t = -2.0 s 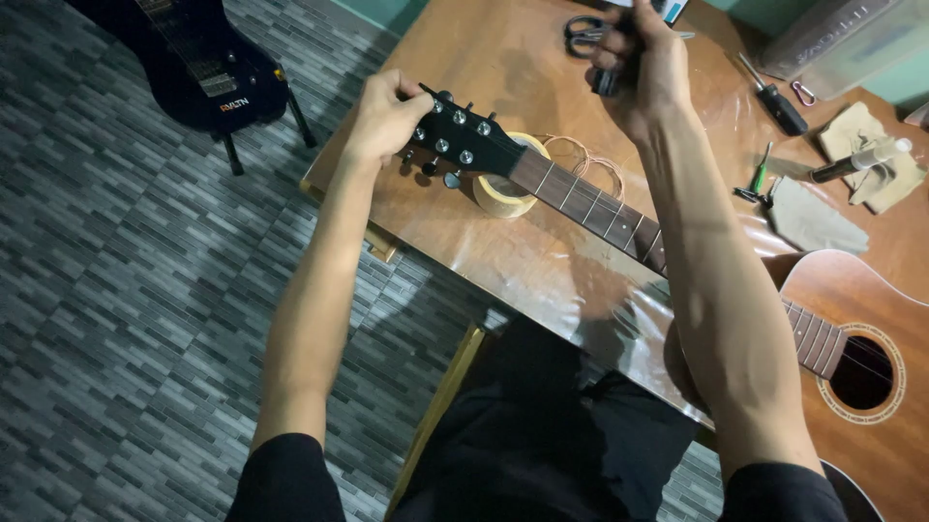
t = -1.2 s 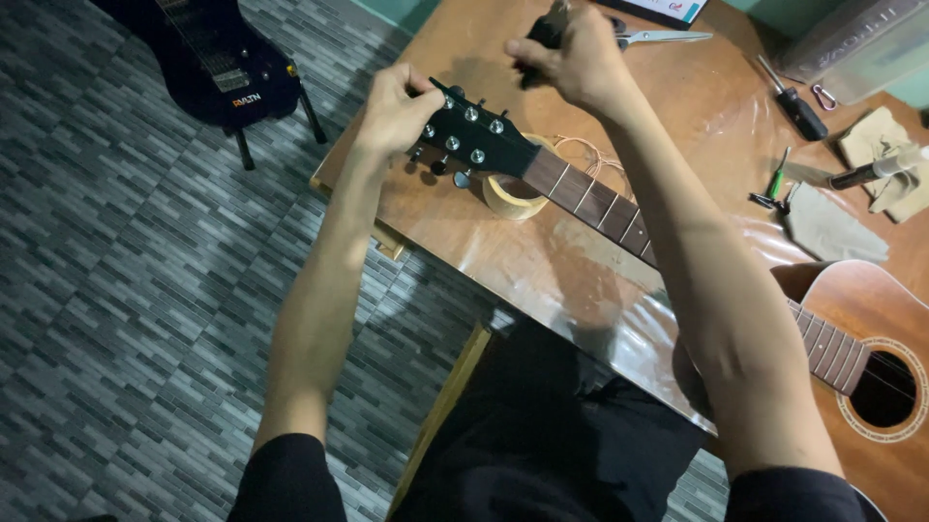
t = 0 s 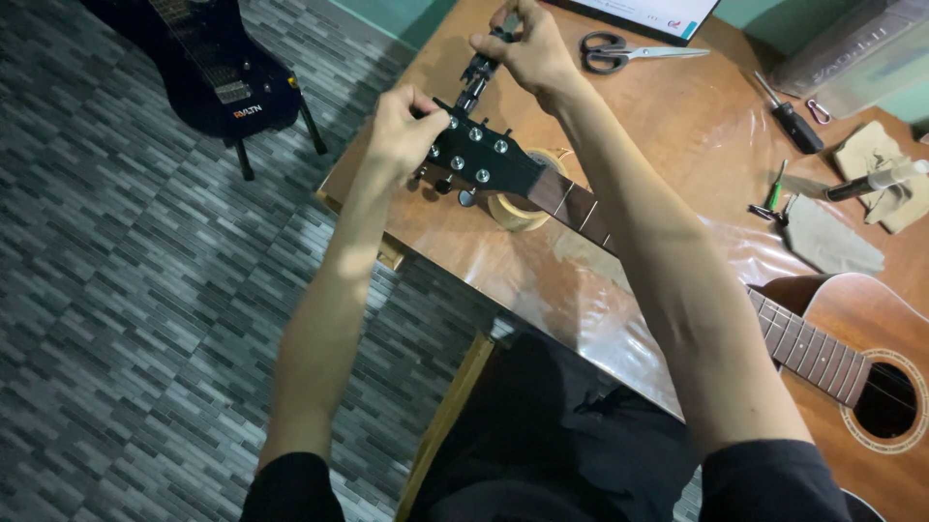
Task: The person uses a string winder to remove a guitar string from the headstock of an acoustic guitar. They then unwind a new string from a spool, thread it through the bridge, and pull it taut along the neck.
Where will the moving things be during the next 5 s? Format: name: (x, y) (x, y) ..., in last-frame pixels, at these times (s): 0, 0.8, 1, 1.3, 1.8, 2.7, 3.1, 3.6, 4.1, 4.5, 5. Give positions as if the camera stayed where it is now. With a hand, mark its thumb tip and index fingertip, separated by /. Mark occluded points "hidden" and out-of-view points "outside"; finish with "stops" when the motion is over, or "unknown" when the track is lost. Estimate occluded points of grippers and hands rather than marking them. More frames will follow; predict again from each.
black string winder: (483, 61) (502, 49) (490, 54) (481, 53) (481, 55) (503, 68) (483, 57) (478, 57) (498, 76) (492, 56) (484, 57)
brown acoustic guitar: (610, 235) (637, 247) (616, 233) (605, 226) (606, 229) (637, 251) (640, 255) (615, 240) (631, 249) (656, 262) (622, 239)
right hand: (473, 37)/(494, 28) (491, 50)/(512, 23) (482, 41)/(489, 51) (475, 37)/(478, 47) (461, 34)/(474, 45) (495, 70)/(506, 69) (483, 50)/(489, 15) (470, 52)/(481, 22) (491, 74)/(505, 50) (483, 50)/(488, 44) (475, 51)/(487, 20)

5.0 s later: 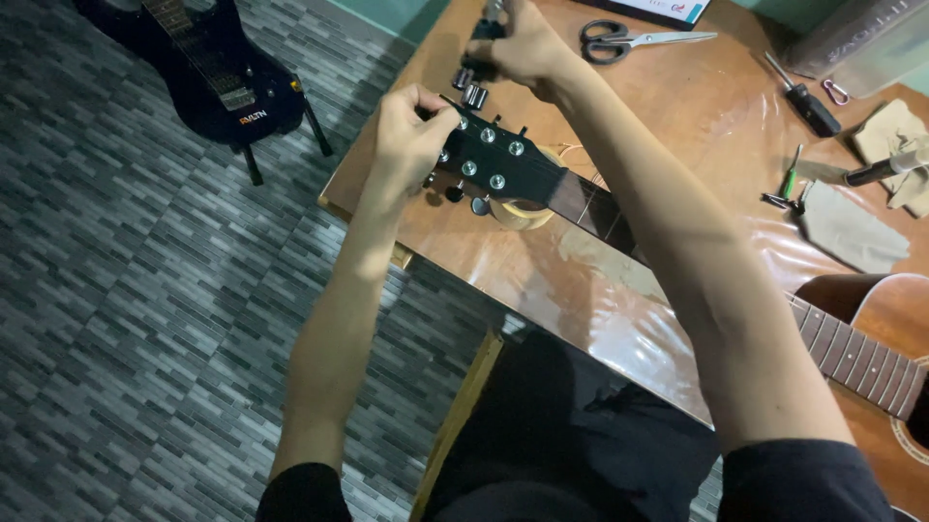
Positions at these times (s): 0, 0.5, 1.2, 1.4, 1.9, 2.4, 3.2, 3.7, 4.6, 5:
black string winder: (480, 52) (520, 68) (495, 53) (515, 71) (497, 53) (491, 61) (495, 64) (506, 54) (527, 79) (591, 50)
brown acoustic guitar: (627, 235) (676, 262) (671, 261) (675, 259) (669, 263) (640, 246) (645, 248) (678, 258) (685, 263) (698, 265)
left hand: (452, 115)/(448, 116) (456, 113)/(450, 113) (454, 106)/(449, 110) (456, 108)/(454, 106) (456, 111)/(451, 110) (458, 110)/(454, 111) (463, 109)/(465, 110) (465, 103)/(478, 109) (470, 128)/(471, 116) (479, 129)/(469, 116)
right hand: (471, 47)/(482, 15) (517, 64)/(526, 28) (485, 52)/(491, 45) (503, 70)/(520, 42) (490, 51)/(499, 28) (482, 57)/(493, 26) (486, 56)/(503, 32) (503, 43)/(497, 7) (531, 69)/(543, 57) (602, 32)/(628, 24)

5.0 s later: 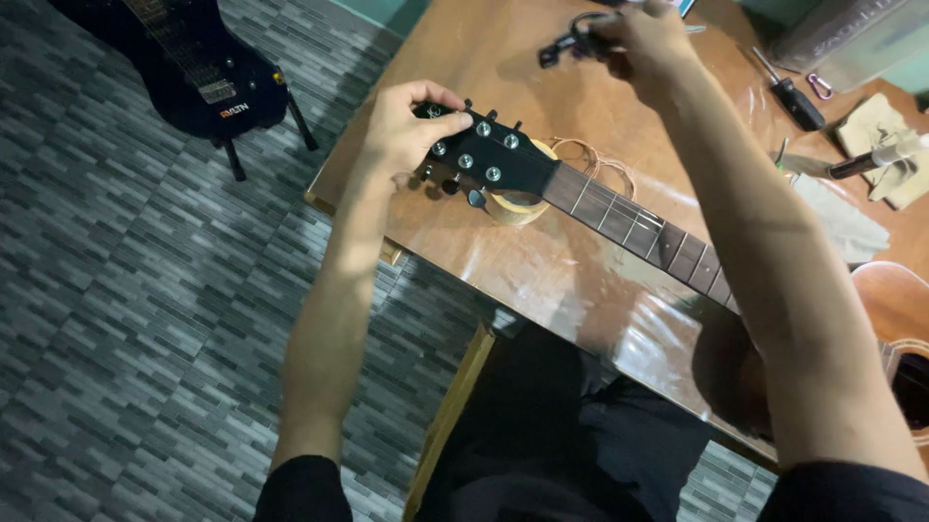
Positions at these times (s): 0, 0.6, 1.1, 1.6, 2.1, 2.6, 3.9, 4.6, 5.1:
black string winder: (581, 43) (628, 134) (540, 58) (500, 82) (491, 87) (494, 86) (497, 96) (502, 89) (501, 59)
brown acoustic guitar: (688, 260) (670, 252) (667, 252) (664, 251) (663, 249) (668, 252) (666, 259) (670, 260) (673, 252)
left hand: (469, 123)/(459, 110) (445, 118)/(440, 104) (437, 104)/(436, 106) (436, 107)/(435, 109) (439, 100)/(441, 101) (433, 102)/(434, 101) (429, 112)/(430, 113) (426, 106)/(427, 113) (409, 98)/(391, 74)
right hand: (591, 25)/(617, 17) (649, 136)/(642, 124) (560, 54)/(535, 49) (520, 69)/(492, 71) (516, 81)/(497, 78) (531, 71)/(502, 72) (532, 71)/(514, 68) (517, 70)/(496, 64) (488, 82)/(485, 39)

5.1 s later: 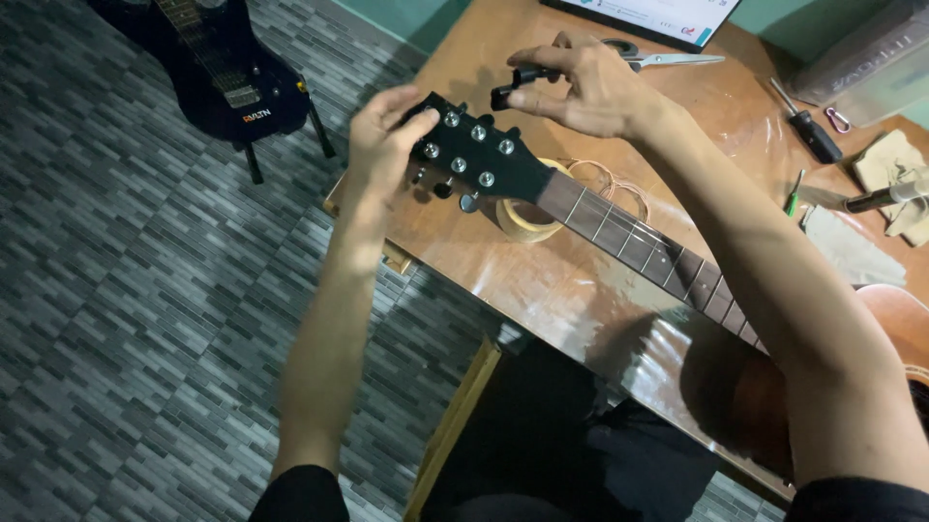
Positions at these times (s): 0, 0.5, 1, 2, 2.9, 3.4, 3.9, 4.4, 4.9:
black string winder: (525, 80) (522, 88) (520, 98) (508, 107) (526, 106) (492, 90) (529, 109) (505, 98) (527, 119)
left hand: (434, 113)/(417, 89) (434, 123)/(433, 101) (434, 123)/(433, 102) (433, 119)/(429, 96) (439, 127)/(436, 105) (442, 129)/(436, 104) (440, 130)/(435, 107) (445, 132)/(439, 108) (448, 133)/(445, 111)
right hand: (512, 102)/(511, 60) (501, 105)/(507, 91) (535, 111)/(528, 96) (534, 93)/(517, 87) (539, 81)/(528, 77) (506, 61)/(494, 53) (538, 86)/(532, 78) (509, 69)/(507, 56) (534, 95)/(531, 85)

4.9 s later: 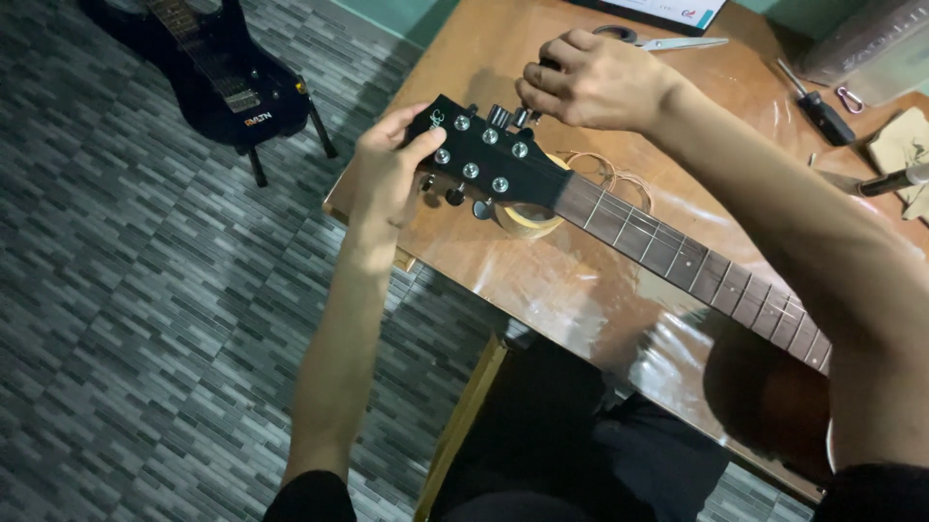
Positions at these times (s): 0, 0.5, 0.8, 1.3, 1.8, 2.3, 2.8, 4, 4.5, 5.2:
black string winder: (523, 113) (529, 113) (528, 123) (506, 104) (509, 106) (532, 118) (527, 116) (530, 129) (494, 107) (515, 117)
left hand: (442, 132)/(439, 109) (439, 132)/(432, 107) (442, 140)/(435, 114) (437, 135)/(430, 111) (442, 132)/(434, 105) (441, 136)/(434, 108) (441, 141)/(435, 115) (446, 146)/(444, 123) stops
right hand: (530, 88)/(525, 78) (538, 89)/(532, 80) (539, 95)/(530, 91) (513, 75)/(512, 65) (512, 82)/(516, 73) (547, 89)/(539, 85) (543, 81)/(527, 80) (547, 95)/(537, 91) (509, 75)/(488, 69) (519, 86)/(520, 77)

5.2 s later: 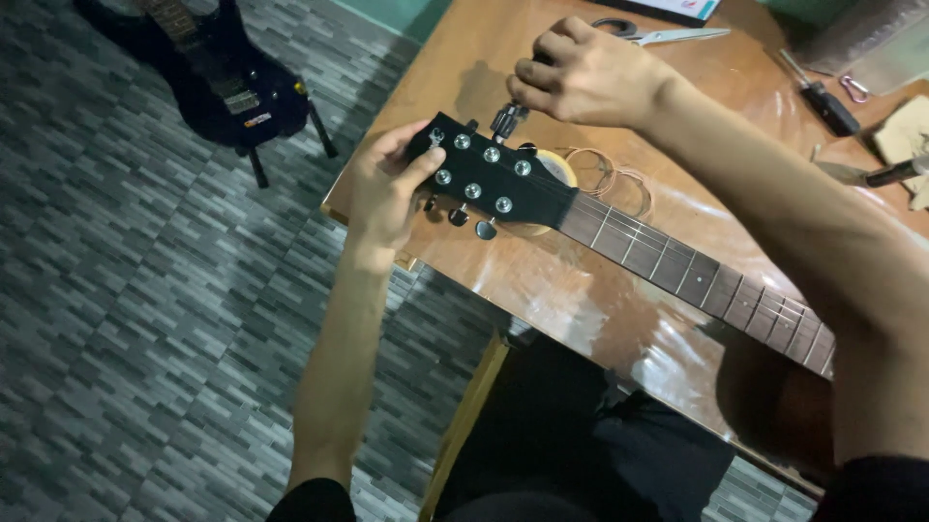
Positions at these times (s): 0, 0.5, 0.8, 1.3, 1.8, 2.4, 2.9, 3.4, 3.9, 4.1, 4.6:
black string winder: (512, 115) (525, 123) (534, 122) (529, 125) (511, 114) (540, 139) (503, 114) (551, 137) (556, 95) (539, 110) (524, 111)
brown acoustic guitar: (711, 287) (708, 289) (708, 285) (709, 282) (716, 291) (720, 291) (726, 297) (727, 294) (729, 291) (731, 289) (731, 298)
right hand: (516, 82)/(517, 73) (534, 88)/(534, 86) (540, 97)/(543, 91) (540, 99)/(533, 91) (511, 81)/(509, 75) (555, 116)/(547, 109) (507, 81)/(504, 77) (567, 113)/(562, 107) (602, 87)/(578, 71) (541, 111)/(539, 86) (553, 114)/(530, 97)

